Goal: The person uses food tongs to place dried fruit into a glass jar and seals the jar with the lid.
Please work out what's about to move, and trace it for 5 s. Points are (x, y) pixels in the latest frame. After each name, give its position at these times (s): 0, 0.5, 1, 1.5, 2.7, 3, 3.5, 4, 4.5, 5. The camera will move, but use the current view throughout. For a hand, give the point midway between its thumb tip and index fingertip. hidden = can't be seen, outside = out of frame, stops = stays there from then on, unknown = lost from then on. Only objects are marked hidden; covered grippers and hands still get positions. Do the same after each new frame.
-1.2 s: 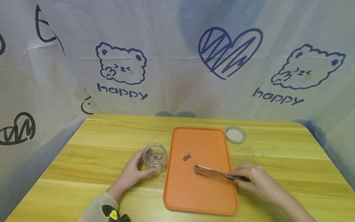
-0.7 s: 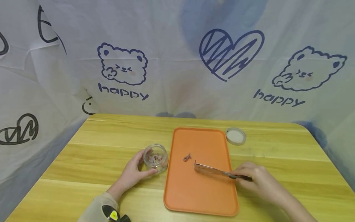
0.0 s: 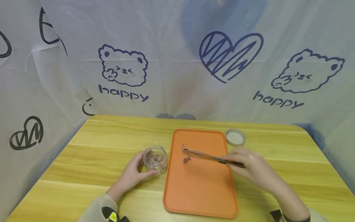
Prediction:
metal food tongs: (212, 158) (185, 154) (191, 154) (213, 157) (214, 156) (212, 151) (191, 147) (186, 150) (203, 155) (237, 154)
tiny dried fruit sliver: (183, 147) (156, 145) hidden hidden hidden hidden hidden hidden hidden hidden
curled reddish dried fruit piece: (186, 160) (186, 160) (186, 160) (186, 160) (186, 155) (182, 149) (161, 146) hidden hidden hidden
right hand: (220, 160) (194, 154) (198, 154) (217, 156) (220, 156) (219, 153) (201, 149) (193, 152) (210, 156) (241, 158)

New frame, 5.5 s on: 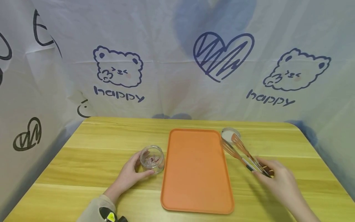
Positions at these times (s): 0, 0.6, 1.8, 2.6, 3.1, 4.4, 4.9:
metal food tongs: (246, 157) (253, 162) (248, 182) (234, 165) stops
round white jar lid: (230, 135) (230, 135) (230, 135) (230, 135) (231, 136) (176, 141) (164, 146)
right hand: (248, 162) (255, 167) (240, 173) (242, 137) (229, 134) (178, 137) (162, 143)

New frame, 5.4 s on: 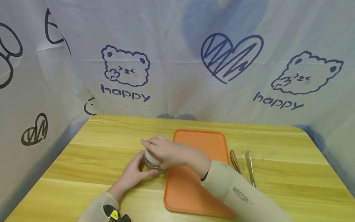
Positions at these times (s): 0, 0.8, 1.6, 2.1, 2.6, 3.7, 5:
right hand: (151, 151) (152, 153) (154, 150) (158, 150) (158, 148) (160, 151) (158, 153)

